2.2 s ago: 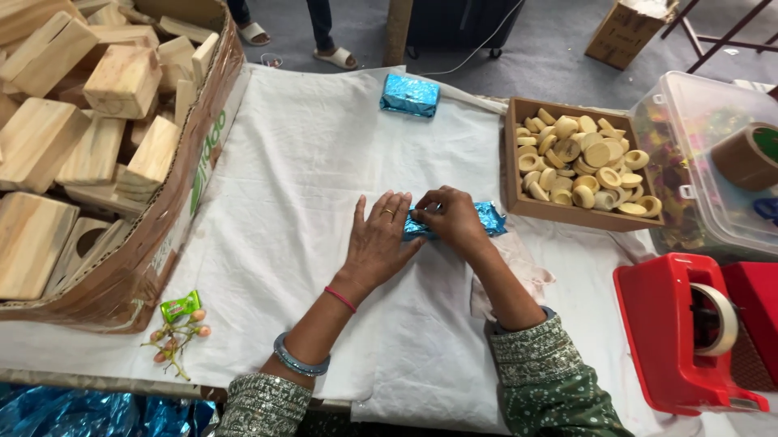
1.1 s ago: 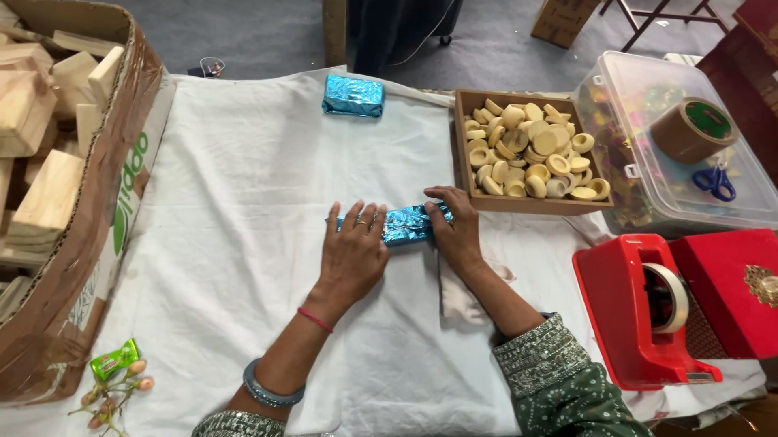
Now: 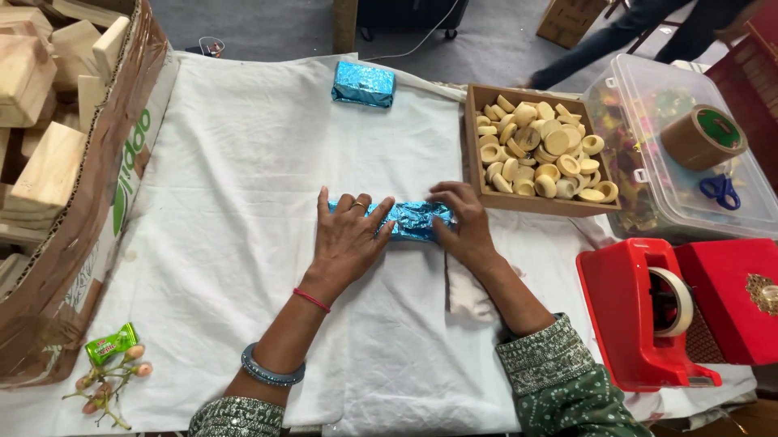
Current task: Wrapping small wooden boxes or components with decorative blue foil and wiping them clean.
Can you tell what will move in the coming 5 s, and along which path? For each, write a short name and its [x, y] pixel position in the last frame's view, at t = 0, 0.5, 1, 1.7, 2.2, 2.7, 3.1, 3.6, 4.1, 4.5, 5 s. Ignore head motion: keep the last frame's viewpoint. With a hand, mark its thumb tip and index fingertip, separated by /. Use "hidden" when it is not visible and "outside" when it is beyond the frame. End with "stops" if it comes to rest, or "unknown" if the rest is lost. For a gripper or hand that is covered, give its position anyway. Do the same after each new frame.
blue foil-wrapped box: [391, 221] [387, 218] [379, 216] [379, 216] [376, 216] [365, 220] [363, 221] [367, 220] [355, 220] [364, 220] [361, 224]
left hand: [393, 224]/[390, 201] [403, 232]/[390, 197] [402, 228]/[400, 199] [403, 231]/[398, 202] [405, 231]/[400, 190] [405, 218]/[363, 157] [358, 186]/[352, 147] [364, 207]/[362, 149] [331, 188]/[329, 178] [364, 230]/[355, 194] [347, 214]/[349, 186]
right hand: [443, 214]/[435, 203] [407, 243]/[410, 223] [415, 221]/[420, 220] [409, 224]/[415, 199] [422, 210]/[425, 206] [398, 202]/[399, 184] [401, 189]/[400, 181] [381, 216]/[376, 206] [370, 215]/[368, 205] [370, 216]/[372, 195] [368, 216]/[372, 206]

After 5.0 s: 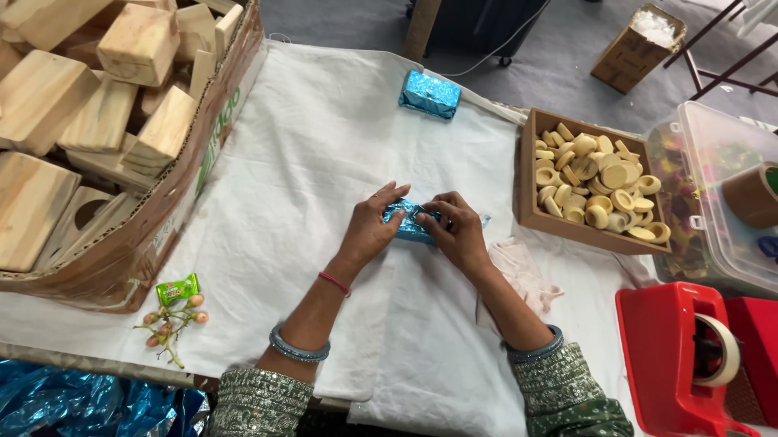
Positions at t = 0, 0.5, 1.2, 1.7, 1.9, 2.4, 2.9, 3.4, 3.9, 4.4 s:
left hand: [402, 210]/[408, 184] [401, 217]/[411, 187] [414, 225]/[427, 190] [406, 227]/[419, 200] [417, 213]/[413, 190] [407, 212]/[416, 192] [409, 216]/[428, 205] [409, 217]/[424, 208] [408, 214]/[419, 200] [394, 193]/[386, 181]
right hand: [422, 216]/[425, 207] [424, 211]/[424, 208] [415, 212]/[429, 209] [430, 216]/[429, 208] [428, 218]/[427, 208] [449, 201]/[448, 195] [431, 207]/[435, 207] [442, 221]/[444, 214] [444, 215]/[443, 198] [429, 224]/[422, 215]

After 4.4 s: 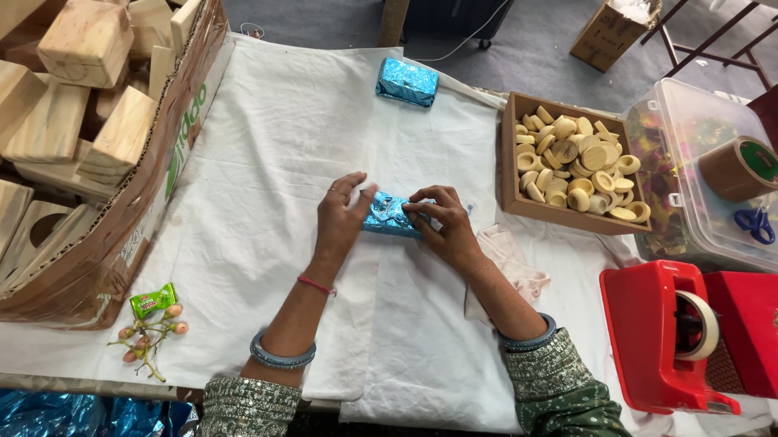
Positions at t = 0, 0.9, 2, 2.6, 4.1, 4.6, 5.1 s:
left hand: [374, 187]/[366, 175] [393, 214]/[394, 210] [379, 216]/[380, 201] [372, 217]/[375, 203] [375, 210]/[377, 197] [387, 215]/[384, 202] [391, 217]/[386, 176]
right hand: [411, 217]/[404, 208] [400, 216]/[408, 209] [669, 337]/[667, 329] [707, 379]/[696, 376] [709, 420]/[737, 417] [440, 233]/[444, 219] [394, 201]/[396, 189]

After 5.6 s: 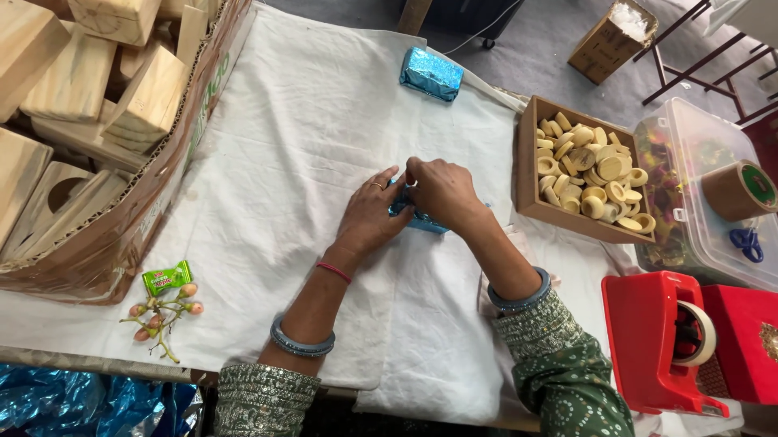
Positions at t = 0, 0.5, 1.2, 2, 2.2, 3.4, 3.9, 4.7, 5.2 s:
blue foil-wrapped box: [417, 211] [420, 210] [422, 209] [431, 197] [428, 197] [430, 197] [424, 191] [487, 95] [479, 98]
left hand: [414, 212]/[408, 177] [411, 208]/[408, 172] [396, 184]/[382, 184] [409, 196]/[399, 184] [406, 198]/[388, 175] [450, 394]/[458, 341] unknown
right hand: [411, 189]/[413, 180] [410, 194]/[446, 180] [448, 202]/[452, 210] [459, 200]/[462, 194] [470, 194]/[469, 186] [425, 222]/[448, 178] [420, 212]/[420, 162] [481, 113]/[486, 78] [475, 118]/[475, 80]

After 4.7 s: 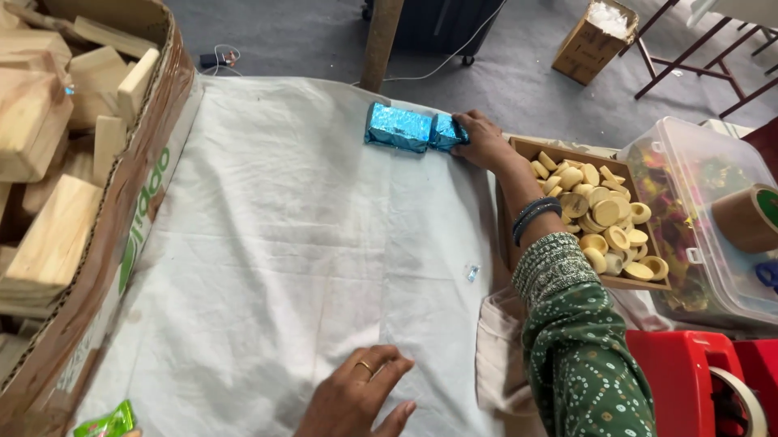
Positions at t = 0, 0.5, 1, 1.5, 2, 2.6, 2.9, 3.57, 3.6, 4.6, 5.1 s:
pale pink wiping cloth: [504, 352] [504, 352] [504, 352] [504, 352] [504, 352] [504, 352] [510, 340] [506, 301] [511, 299] [504, 305] [501, 313]
left hand: [409, 395]/[406, 356] [385, 147]/[375, 111] [387, 141]/[380, 105] [385, 137]/[378, 110] [378, 134]/[383, 108] [385, 278]/[381, 239] [394, 346]/[393, 303] [387, 347]/[386, 310] [386, 349]/[385, 312] outside outside
right hand: [453, 150]/[453, 114] [447, 157]/[441, 119] [443, 151]/[438, 115] [445, 152]/[437, 115] [445, 148]/[440, 113] [491, 282]/[480, 245] [511, 396]/[505, 347] [488, 306]/[497, 285] [493, 306]/[501, 283] [501, 313]/[500, 285] [499, 323]/[498, 290]

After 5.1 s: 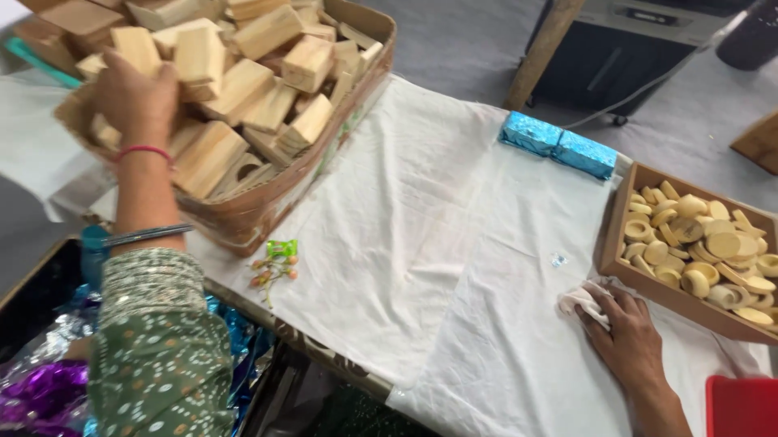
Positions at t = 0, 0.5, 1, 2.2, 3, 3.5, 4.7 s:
pale pink wiping cloth: [587, 303] [593, 298] [605, 291] [562, 264] [508, 289] [603, 247] [530, 257]
wooden box with swivel lid: [137, 55] [469, 222] [504, 255] [503, 253] [481, 260] [489, 280] [514, 239]
left hand: [159, 59]/[108, 42] [438, 220]/[446, 197] [485, 276]/[485, 218] [484, 277]/[484, 210] [479, 229]/[492, 224] [497, 238]/[514, 269] [518, 204]/[535, 213]
right hand: [583, 313]/[591, 284] [584, 309]/[595, 280] [587, 302]/[598, 272] [546, 257]/[558, 247] [484, 295]/[510, 258] [554, 261]/[583, 235] [530, 250]/[535, 226]

